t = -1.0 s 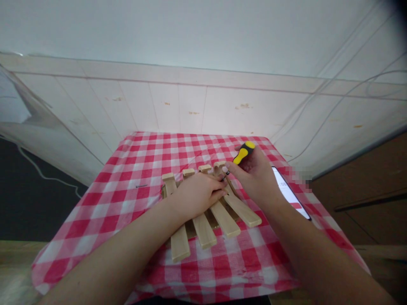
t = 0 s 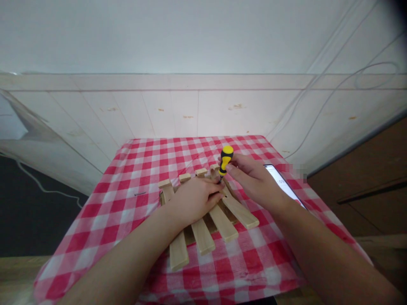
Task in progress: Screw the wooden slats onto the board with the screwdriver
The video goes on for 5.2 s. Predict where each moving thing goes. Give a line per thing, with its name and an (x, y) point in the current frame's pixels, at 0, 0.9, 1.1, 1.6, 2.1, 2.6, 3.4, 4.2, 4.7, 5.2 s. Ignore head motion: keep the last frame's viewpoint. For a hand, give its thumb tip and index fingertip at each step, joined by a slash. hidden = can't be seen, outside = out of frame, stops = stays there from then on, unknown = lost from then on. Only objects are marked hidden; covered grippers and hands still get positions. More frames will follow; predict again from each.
yellow and black screwdriver: (225, 163) (233, 160) (233, 158) (232, 159) (231, 158) (234, 160) (226, 162) stops
right hand: (225, 167)/(218, 166) (222, 166)/(230, 162) (223, 163)/(228, 160) (222, 164)/(230, 159) (222, 167)/(226, 157) (225, 162)/(225, 169) (226, 164)/(223, 172) (226, 163)/(224, 164) (226, 162)/(224, 160) (224, 163)/(223, 159)

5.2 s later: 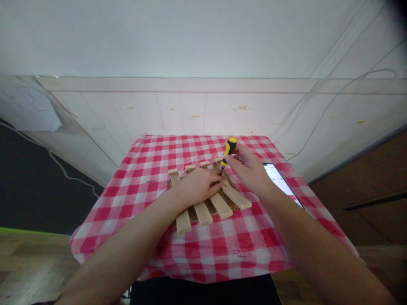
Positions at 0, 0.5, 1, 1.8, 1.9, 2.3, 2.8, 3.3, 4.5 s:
right hand: (224, 156)/(224, 153) (225, 154)/(226, 157) (225, 156)/(226, 156) (221, 159)/(229, 158) (222, 159)/(230, 158) (223, 158)/(219, 152) (221, 158)/(226, 153) (219, 160)/(216, 167) (221, 159)/(231, 158)

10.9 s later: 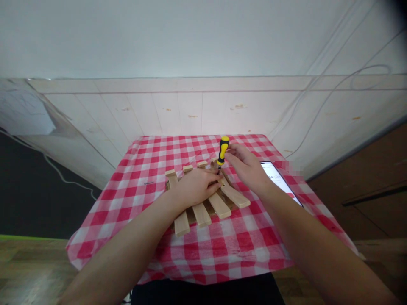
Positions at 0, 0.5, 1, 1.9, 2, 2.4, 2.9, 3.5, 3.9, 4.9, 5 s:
yellow and black screwdriver: (222, 152) (224, 153) (223, 151) (225, 154) (225, 154) (228, 154) (230, 156) (226, 153) (222, 153) (228, 155) (229, 154)
right hand: (223, 154)/(221, 151) (218, 159)/(223, 155) (220, 156)/(220, 156) (217, 160)/(223, 158) (217, 159)/(222, 156) (218, 159)/(226, 157) (217, 160)/(227, 159) (221, 157)/(222, 158) (217, 161)/(218, 160) (217, 161)/(228, 156) (218, 158)/(224, 157)

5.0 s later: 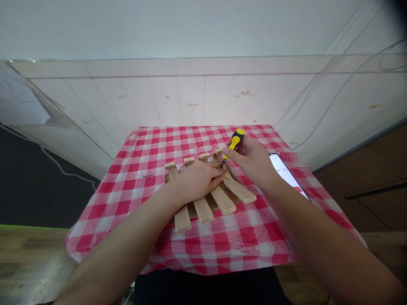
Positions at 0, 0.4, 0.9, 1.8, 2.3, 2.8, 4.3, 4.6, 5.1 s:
yellow and black screwdriver: (233, 145) (233, 146) (233, 144) (224, 145) (227, 144) (226, 145) (235, 146) (258, 134) (246, 139)
left hand: (223, 178)/(226, 177) (224, 178)/(225, 180) (224, 177)/(227, 178) (223, 178)/(228, 176) (224, 178)/(227, 177) (224, 177)/(228, 175) (223, 178)/(227, 176) (220, 162)/(227, 162) (212, 152)/(217, 155)
right hand: (222, 150)/(228, 149) (221, 152)/(233, 150) (221, 150)/(233, 151) (225, 149)/(221, 145) (221, 151)/(220, 148) (221, 151)/(223, 151) (220, 149)/(231, 151) (249, 128)/(247, 136) (237, 135)/(238, 146)

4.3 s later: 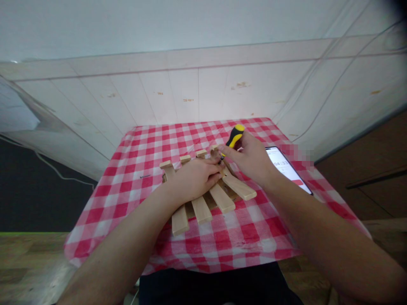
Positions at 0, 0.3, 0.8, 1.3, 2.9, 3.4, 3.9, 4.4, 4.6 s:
yellow and black screwdriver: (232, 141) (255, 128) (243, 133) (234, 138) hidden (215, 151) (238, 127) (251, 129) (252, 129)
small dark screw: (145, 177) (145, 177) (145, 177) (145, 177) hidden hidden (170, 162) (225, 165) (226, 165)
left hand: (222, 175)/(226, 173) (217, 159)/(224, 158) (208, 149)/(213, 151) (209, 151)/(210, 148) (141, 183)/(146, 177) (147, 182)/(146, 181) (181, 173)/(178, 169) (221, 173)/(223, 171) (226, 175)/(228, 176)
right hand: (217, 145)/(229, 146) (246, 122)/(245, 130) (233, 129)/(236, 141) (225, 146)/(229, 135) unknown

